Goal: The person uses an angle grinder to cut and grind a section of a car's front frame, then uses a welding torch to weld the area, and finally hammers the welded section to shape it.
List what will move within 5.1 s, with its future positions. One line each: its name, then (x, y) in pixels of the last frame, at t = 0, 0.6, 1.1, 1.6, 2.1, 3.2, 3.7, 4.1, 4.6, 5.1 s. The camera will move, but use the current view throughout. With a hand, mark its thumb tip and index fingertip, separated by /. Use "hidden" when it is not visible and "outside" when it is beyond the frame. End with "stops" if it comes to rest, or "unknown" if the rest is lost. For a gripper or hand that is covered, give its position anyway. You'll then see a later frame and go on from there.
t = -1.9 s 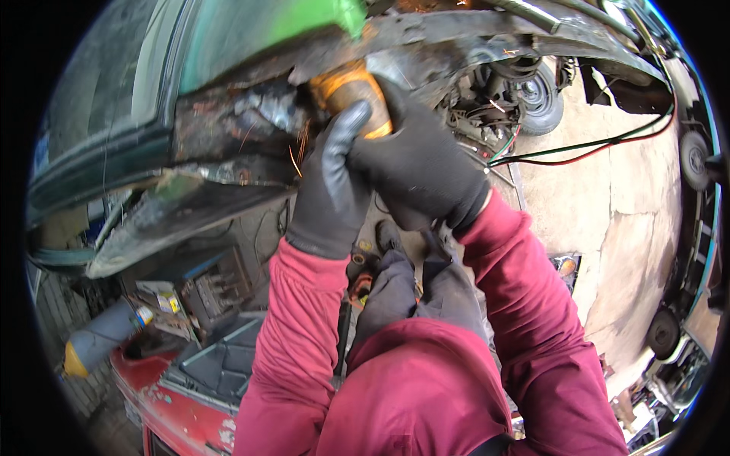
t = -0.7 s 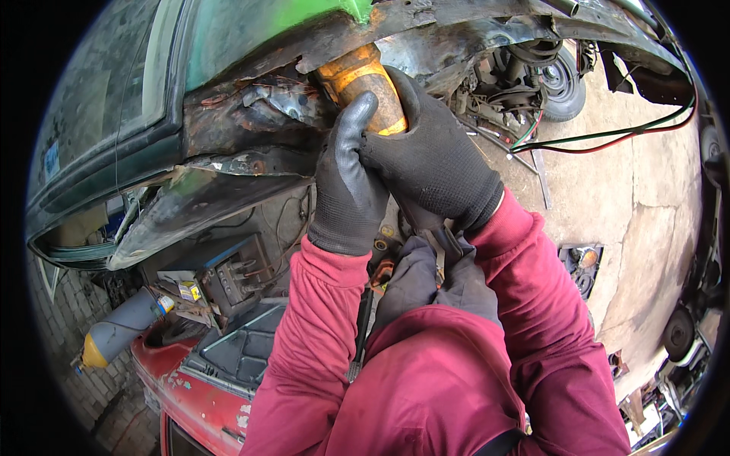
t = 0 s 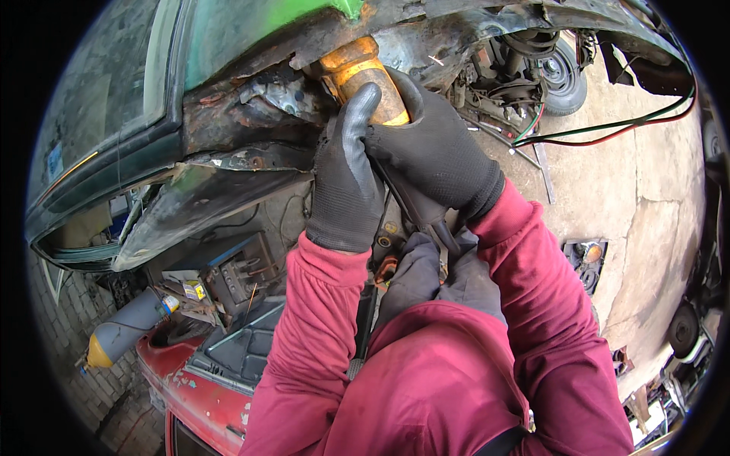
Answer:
orange angle grinder: (367, 87) (369, 91) (368, 94) (366, 96) (367, 99) (364, 86) (380, 77) (378, 75) (385, 75) (398, 86)
left hand: (385, 119)/(373, 84) (381, 134)/(377, 93) (377, 127)/(363, 90) (390, 140)/(362, 90) (366, 126)/(360, 94) (335, 89)/(367, 76) (361, 74)/(393, 65) (359, 68)/(381, 53) (360, 69)/(391, 64) (398, 103)/(410, 79)
right hand: (365, 131)/(368, 81) (367, 136)/(362, 94) (363, 141)/(365, 87) (357, 143)/(361, 90) (367, 141)/(362, 98) (360, 126)/(374, 75) (368, 116)/(371, 69) (361, 118)/(351, 64) (369, 107)/(366, 70) (393, 147)/(390, 122)

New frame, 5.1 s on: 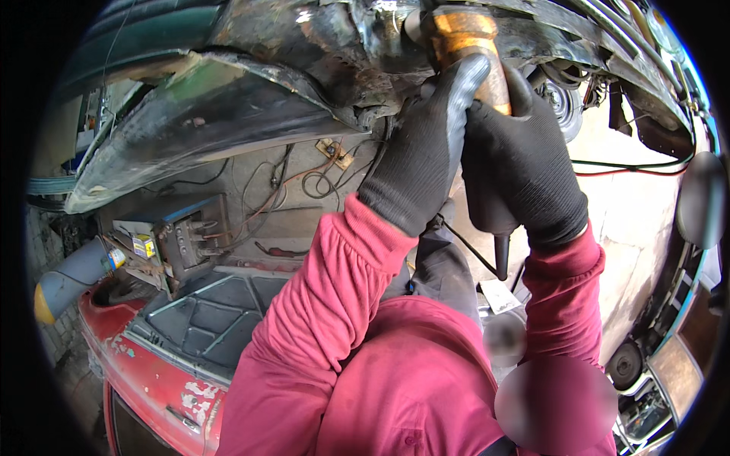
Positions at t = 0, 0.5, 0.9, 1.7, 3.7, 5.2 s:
orange angle grinder: (479, 63) (473, 45) (471, 44) (459, 46) (456, 55) (440, 61)
left hand: (477, 78)/(482, 63) (468, 51)/(479, 41) (455, 32)/(475, 49) (442, 28)/(463, 29) (449, 60)/(459, 45) (409, 52)/(435, 57)
right hand: (459, 118)/(456, 93) (451, 78)/(458, 60) (448, 76)/(450, 58) (453, 109)/(439, 69) (434, 86)/(439, 64) (448, 118)/(433, 75)

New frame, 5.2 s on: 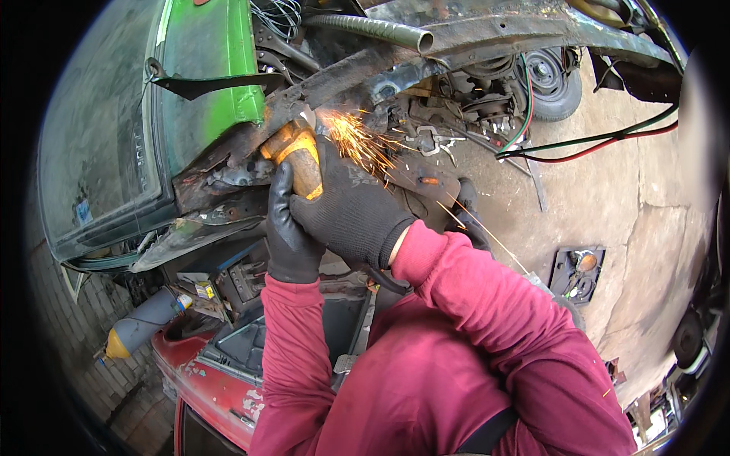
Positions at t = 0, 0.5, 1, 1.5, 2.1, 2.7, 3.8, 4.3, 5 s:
orange angle grinder: (301, 160) (320, 151) (387, 242) (560, 253) (627, 159) (626, 176) (364, 190) (334, 154) (322, 136)
left hand: (276, 169)/(305, 151) (293, 158)/(327, 139) (290, 260)/(296, 244) (324, 122)/(291, 104) (314, 47)/(281, 49) (312, 10)/outside (376, 234)/(401, 207) (335, 180)/(371, 163) (323, 144)/(374, 141)
right hand: (306, 210)/(302, 172) (311, 207)/(331, 143) (389, 293)/(410, 217) (536, 318)/(575, 247) (632, 229)/(628, 153) (629, 248)/(627, 173) (369, 279)/(400, 173) (349, 225)/(379, 146) (349, 215)/(334, 176)

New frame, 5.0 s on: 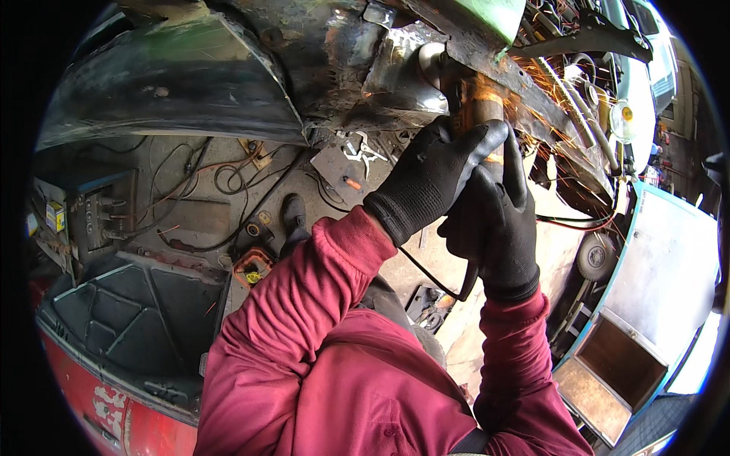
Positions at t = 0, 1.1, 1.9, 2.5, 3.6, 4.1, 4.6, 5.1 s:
orange angle grinder: (481, 114) (479, 121) (620, 236) (634, 214) (623, 205) (632, 212) (655, 200) (672, 201)
ribbed grey hose: (568, 105) (568, 105) (568, 105) outside hidden outside outside outside
left hand: (494, 125)/(486, 146) (485, 139)/(462, 156) (561, 194)/(592, 147) (581, 4)/outside unknown
right hand: (459, 198)/(468, 154) (440, 198)/(476, 155) (599, 285)/(594, 252) (633, 256)/(615, 221) (625, 252)/(609, 215) (638, 249)/(611, 219) (656, 234)/(629, 204) (671, 234)/(653, 199)

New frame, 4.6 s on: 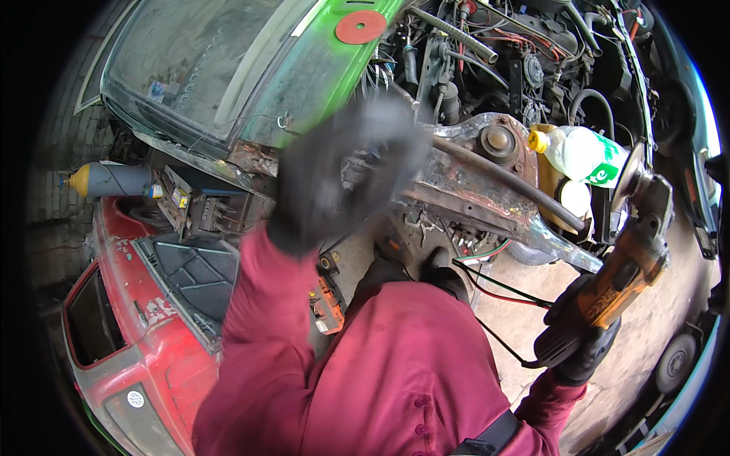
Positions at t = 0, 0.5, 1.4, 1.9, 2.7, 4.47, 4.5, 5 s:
orange angle grinder: (625, 268) (595, 257) (522, 114) (429, 125) (397, 123) (403, 116) (400, 114) (390, 122)
left hand: (399, 152)/(398, 136) (362, 178)/(355, 166) (355, 170)/(349, 158) (349, 212)/(340, 200) (414, 130)/(444, 115) (423, 114)/(454, 109) (419, 115)/(448, 110) (391, 123)/(441, 116)
right hand: (598, 327)/(584, 279) (559, 320)/(570, 260) (527, 187)/(529, 117) (465, 168)/(451, 114) (416, 149)/(396, 116) (414, 127)/(398, 104) (413, 124)/(400, 103) (383, 110)/(394, 107)

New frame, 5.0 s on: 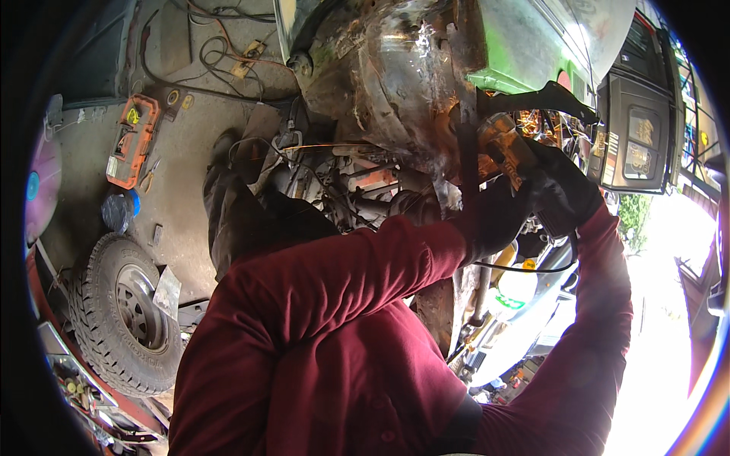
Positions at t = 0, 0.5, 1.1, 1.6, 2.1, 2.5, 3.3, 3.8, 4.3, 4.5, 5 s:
orange angle grinder: (506, 148) (508, 151) (508, 142) (501, 133) (503, 133) (505, 127) (503, 126) (506, 128) (496, 157) (498, 134) (501, 125)
left hand: (541, 179)/(514, 186) (519, 217)/(540, 174) (532, 209)/(551, 172) (555, 183)/(535, 168) (553, 200)/(534, 180) (557, 178)/(538, 169) (554, 174)/(535, 166) (554, 178)/(529, 167) (552, 123)/(549, 68) (550, 113)/(548, 71) (543, 107)/(536, 66)
right hand: (540, 159)/(513, 142) (527, 163)/(512, 141) (516, 165)/(505, 134) (513, 162)/(507, 116) (509, 161)/(503, 116) (509, 157)/(511, 106) (506, 155)/(511, 104) (510, 154)/(510, 109) (509, 161)/(499, 131) (505, 154)/(504, 110) (516, 140)/(506, 121)

